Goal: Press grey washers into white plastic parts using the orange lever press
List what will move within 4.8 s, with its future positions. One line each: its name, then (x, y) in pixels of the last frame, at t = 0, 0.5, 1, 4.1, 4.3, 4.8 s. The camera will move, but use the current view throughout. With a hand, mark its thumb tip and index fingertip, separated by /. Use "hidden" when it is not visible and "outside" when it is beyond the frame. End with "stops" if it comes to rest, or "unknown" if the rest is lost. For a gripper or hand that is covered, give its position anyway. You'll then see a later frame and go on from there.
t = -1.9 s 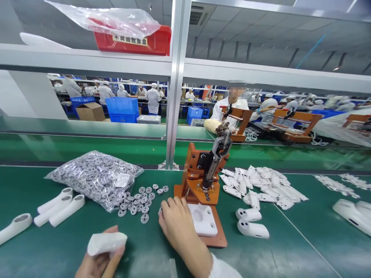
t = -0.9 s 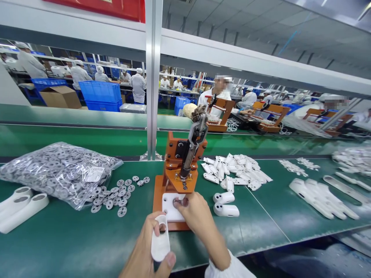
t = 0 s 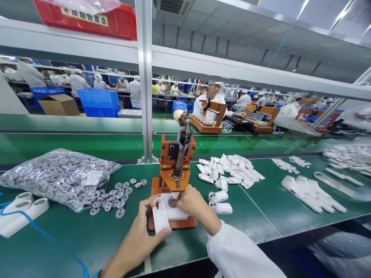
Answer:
white plastic housing: (161, 216) (177, 211) (177, 209) hidden hidden (219, 221)
white plastic housing: (26, 217) (26, 217) (26, 217) (18, 227) (6, 244) (78, 231)
grey round washer: hidden hidden hidden hidden (117, 219) (133, 222)
left hand: (166, 225)/(156, 208) (184, 223)/(172, 192) (184, 221)/(176, 194) (28, 228)/(24, 223) (22, 238)/(20, 233) (88, 230)/(85, 225)
right hand: (174, 204)/(170, 195) (219, 151)/(215, 152) (181, 88)/(175, 103) unknown

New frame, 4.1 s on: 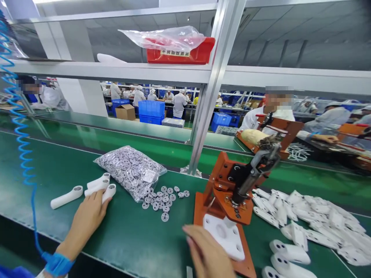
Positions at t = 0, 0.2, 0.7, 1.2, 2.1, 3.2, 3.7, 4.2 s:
orange press's lever with tape-wrapped handle: (260, 141) (260, 141) (260, 141) (260, 141) (260, 141) (260, 141) (285, 131) outside
white plastic housing: (107, 195) (103, 205) (142, 217) (189, 233) (235, 241) hidden hidden (236, 242)
grey round washer: hidden (164, 219) (184, 231) (222, 229) (226, 226) (226, 226) (226, 226) hidden
left hand: (108, 197)/(105, 192) (107, 203)/(104, 199) (146, 218)/(140, 212) (188, 235)/(183, 229) (222, 225)/(211, 221) unknown

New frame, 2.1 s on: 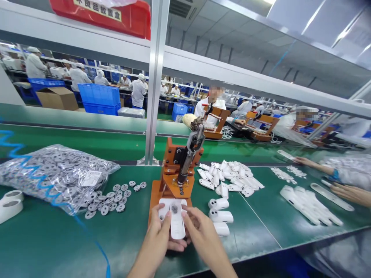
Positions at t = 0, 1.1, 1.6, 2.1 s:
orange press's lever with tape-wrapped handle: (192, 121) (192, 121) (202, 114) (240, 152)
right hand: (182, 210)/(177, 207) (223, 114)/(204, 121) (200, 69)/(180, 81) (229, 109)/(219, 163)

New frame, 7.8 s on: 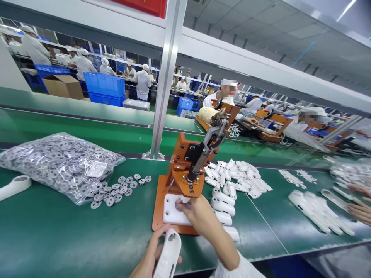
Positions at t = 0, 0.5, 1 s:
white plastic housing: (168, 254) (178, 220) (181, 215)
left hand: (176, 277)/(168, 226) (194, 222)/(173, 202) (188, 232)/(184, 211)

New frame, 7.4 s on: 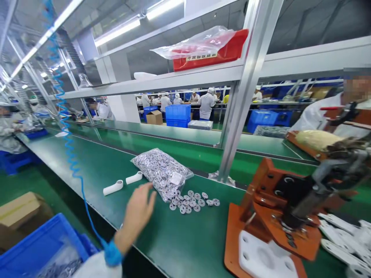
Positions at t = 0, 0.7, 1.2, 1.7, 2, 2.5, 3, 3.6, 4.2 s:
white plastic housing: (134, 178) (134, 177) (200, 245) (230, 266) (237, 276) outside outside (279, 272) (281, 268)
grey round washer: hidden hidden outside (266, 251) (265, 250) (264, 249) (264, 249) (266, 251) (268, 253)
left hand: (158, 195)/(158, 189) (139, 177)/(137, 173) (198, 230)/(195, 217) (229, 250)/(222, 234) (237, 253)/(226, 234) (248, 254)/(240, 244) outside/(251, 253) outside/(264, 245) outside/(273, 246)

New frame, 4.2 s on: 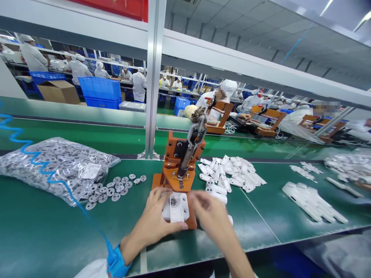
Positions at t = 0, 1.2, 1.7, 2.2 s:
orange press's lever with tape-wrapped handle: (194, 113) (189, 157) (190, 108) (195, 113)
white plastic housing: (176, 208) (176, 209) (175, 204) (179, 255)
left hand: (187, 225)/(177, 195) (184, 214)/(177, 192) (167, 210)/(176, 195) (177, 270)/(178, 240)
right hand: (193, 190)/(189, 190) (191, 179)/(183, 203) (196, 83)/(192, 90) (188, 247)/(180, 242)

